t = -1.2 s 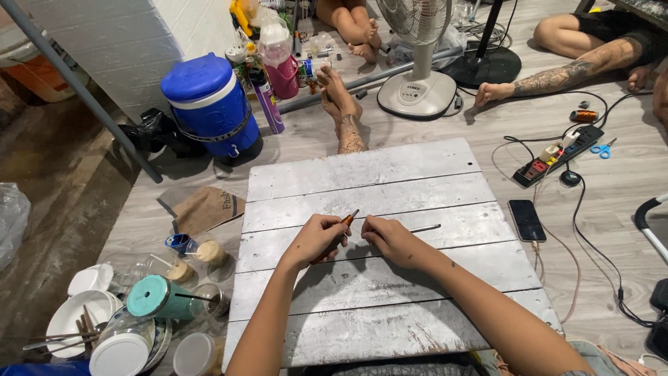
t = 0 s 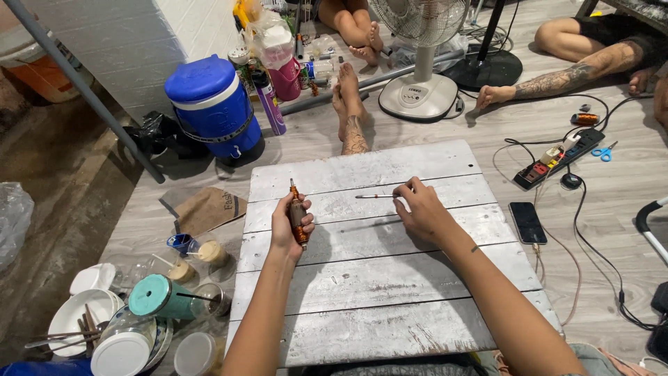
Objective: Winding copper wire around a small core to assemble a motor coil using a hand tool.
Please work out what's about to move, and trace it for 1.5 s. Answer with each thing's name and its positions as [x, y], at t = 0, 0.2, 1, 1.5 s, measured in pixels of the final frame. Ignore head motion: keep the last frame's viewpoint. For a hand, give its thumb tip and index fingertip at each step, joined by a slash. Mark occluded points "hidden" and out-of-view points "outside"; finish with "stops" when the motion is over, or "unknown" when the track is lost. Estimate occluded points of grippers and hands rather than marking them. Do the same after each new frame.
copper-wound motor armature: [297, 217] [288, 214] [275, 213] [277, 212]
thin metal rod tool: [382, 196] [392, 191] [417, 180] [416, 182]
left hand: [289, 192]/[298, 197] [278, 191]/[287, 195] [261, 192]/[270, 194] [264, 190]/[273, 195]
right hand: [398, 202]/[392, 194] [400, 192]/[398, 178] [430, 183]/[436, 178] [431, 183]/[435, 180]

